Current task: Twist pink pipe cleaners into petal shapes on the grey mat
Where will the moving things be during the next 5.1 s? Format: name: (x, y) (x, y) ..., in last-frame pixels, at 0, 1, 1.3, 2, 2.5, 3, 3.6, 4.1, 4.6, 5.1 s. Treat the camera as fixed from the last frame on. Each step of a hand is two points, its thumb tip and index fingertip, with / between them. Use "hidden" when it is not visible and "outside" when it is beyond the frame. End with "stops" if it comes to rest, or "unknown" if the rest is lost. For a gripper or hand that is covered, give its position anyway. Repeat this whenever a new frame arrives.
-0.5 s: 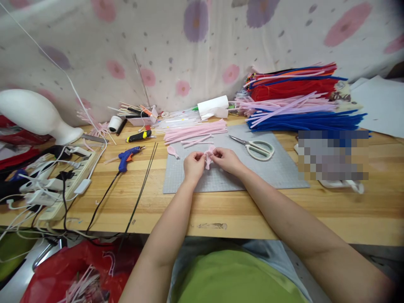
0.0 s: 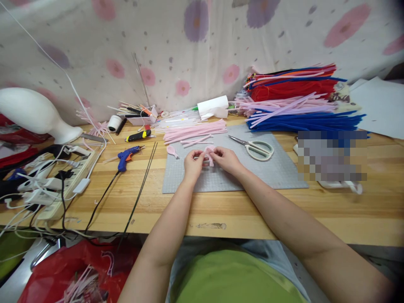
left hand: (207, 151)/(204, 153) (203, 152)/(204, 153) (204, 153)/(203, 154) (206, 154)/(204, 156) (207, 155)/(205, 157) (203, 151)/(203, 150) (202, 151)/(202, 151) (203, 153)/(203, 155) (200, 153)/(200, 153) (201, 145)/(202, 145)
right hand: (209, 153)/(213, 159) (205, 154)/(209, 161) (206, 157)/(209, 162) (205, 156)/(210, 164) (205, 157)/(210, 164) (208, 153)/(209, 163) (207, 158)/(210, 166) (209, 162)/(211, 168) (221, 147)/(221, 142) (218, 148)/(216, 141)

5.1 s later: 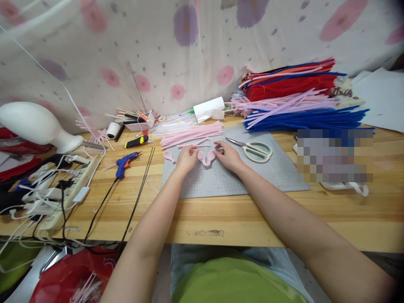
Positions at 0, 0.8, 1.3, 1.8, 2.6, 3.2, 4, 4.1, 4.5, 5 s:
pink pipe cleaner petal: (211, 157) (211, 146) (215, 148) (213, 147) (206, 155) (212, 154) (176, 145) (177, 146) (183, 145) (183, 145)
pink pipe cleaner petal: (201, 157) (205, 162) (205, 162) (205, 162) (205, 162) (209, 162) (170, 155) (171, 155) (174, 153) (174, 153)
few short pink pipe cleaners: (194, 143) (194, 143) (194, 143) (194, 143) (194, 143) (194, 143) (186, 144) (190, 145) (219, 144) (224, 140)
white-handled scissors: (253, 150) (253, 150) (253, 150) (253, 150) (253, 150) (253, 150) (253, 150) (253, 150) (253, 150) (265, 146)
left hand: (197, 149)/(198, 148) (211, 145)/(210, 145) (215, 145)/(212, 148) (214, 144)/(212, 145) (206, 156)/(207, 152) (213, 152)/(211, 152) (174, 143)/(172, 146) (176, 142)/(174, 145) (171, 136)/(173, 133) (203, 160)/(197, 150)
right hand: (215, 152)/(213, 144) (213, 149)/(215, 154) (216, 149)/(220, 154) (212, 148)/(216, 156) (212, 154)/(215, 160) (226, 142)/(228, 145) (197, 146)/(195, 147) (203, 146)/(200, 146) (230, 146)/(227, 146) (234, 144)/(233, 144)

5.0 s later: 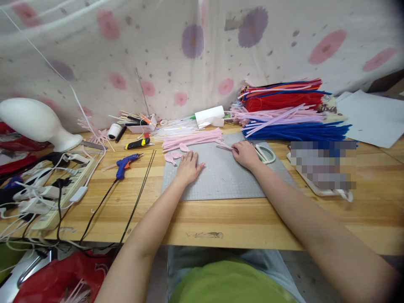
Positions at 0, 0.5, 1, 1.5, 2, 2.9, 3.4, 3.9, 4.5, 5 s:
pink pipe cleaner petal: (184, 148) (184, 148) (189, 159) (192, 155) (193, 157) (194, 159) (194, 154) (193, 150) stops
pink pipe cleaner petal: (177, 155) (177, 155) (177, 155) (177, 155) (177, 155) (177, 155) (177, 155) (177, 156) (177, 158) (195, 153)
few short pink pipe cleaners: (225, 146) (231, 152) stops
left hand: (204, 164)/(198, 154) (189, 162)/(191, 158) (186, 154)/(185, 151) (191, 154)/(191, 154) (190, 155)/(190, 159) (190, 155)/(192, 155) (193, 155)/(195, 157) (191, 150)/(190, 153) (177, 156)/(176, 154) (198, 150)/(197, 150)
right hand: (233, 150)/(232, 150) (195, 148)/(194, 144) (196, 156)/(194, 155) (198, 154)/(198, 157) (196, 154)/(197, 156) (196, 157)/(197, 159) (199, 155)/(200, 158) (202, 150)/(202, 158) (206, 149)/(204, 156) (197, 157)/(198, 163)

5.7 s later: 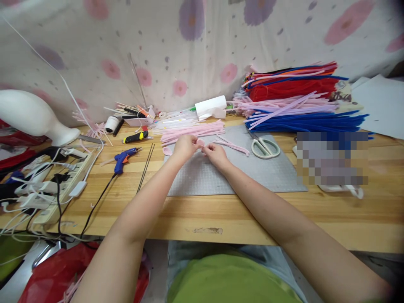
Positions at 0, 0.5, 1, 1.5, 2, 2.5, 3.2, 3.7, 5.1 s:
pink pipe cleaner petal: (191, 143) (191, 143) (191, 143) (191, 143) (194, 143) (201, 145) (198, 148) (198, 148) (209, 138)
pink pipe cleaner petal: (200, 145) (202, 146) (201, 148) (181, 148) hidden hidden hidden hidden (191, 153)
left hand: (201, 145)/(200, 144) (201, 144)/(198, 147) (200, 145)/(198, 149) (181, 142)/(181, 144) (192, 139)/(192, 138) (203, 143)/(203, 144) (201, 143)/(199, 145) (202, 144)/(199, 147) (190, 151)/(189, 148)
right hand: (202, 147)/(202, 153) (203, 147)/(203, 153) (199, 148)/(202, 156) (205, 143)/(203, 150) (205, 144)/(204, 150) (202, 147)/(203, 152) (198, 151)/(199, 155) (198, 149)/(198, 155) (186, 159)/(189, 163)

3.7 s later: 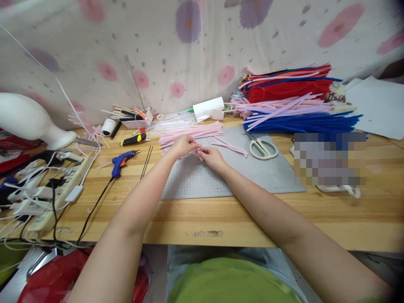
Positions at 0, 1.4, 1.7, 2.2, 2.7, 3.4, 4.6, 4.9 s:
pink pipe cleaner petal: (197, 150) (208, 140) (208, 140) (208, 140) (208, 140) (208, 140) (193, 144) (196, 144)
pink pipe cleaner petal: hidden (190, 156) (200, 150) (198, 153) (199, 154) (197, 152) (179, 149) (179, 149)
left hand: (200, 147)/(197, 149) (189, 153)/(188, 151) (194, 141)/(200, 146) (198, 150)/(199, 149) (199, 152)/(201, 151) (201, 151)/(201, 151) (193, 147)/(196, 150) (195, 148)/(198, 150)
right hand: (197, 151)/(197, 157) (185, 161)/(188, 165) (200, 151)/(199, 160) (200, 156)/(201, 163) (201, 157)/(201, 164) (200, 158)/(200, 167) (195, 158)/(195, 152) (197, 154)/(197, 159)

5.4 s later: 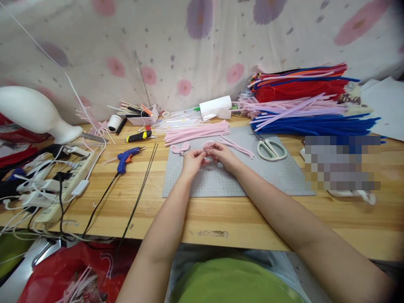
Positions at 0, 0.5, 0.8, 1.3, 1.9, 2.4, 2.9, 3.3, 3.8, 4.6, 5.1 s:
left hand: (209, 151)/(208, 153) (212, 154)/(211, 158) (210, 156)/(211, 159) (212, 153)/(213, 157) (211, 150)/(210, 154) (209, 151)/(208, 156) (207, 151)/(208, 154) (203, 148)/(203, 148) (203, 151)/(203, 152) (199, 149)/(200, 148) (203, 152)/(201, 154)
right hand: (207, 149)/(207, 151) (206, 152)/(210, 154) (205, 151)/(211, 155) (208, 147)/(210, 152) (207, 148)/(209, 152) (205, 148)/(208, 152) (205, 148)/(206, 152) (206, 148)/(207, 152) (204, 151)/(205, 155) (200, 153)/(204, 156) (201, 157)/(205, 161)

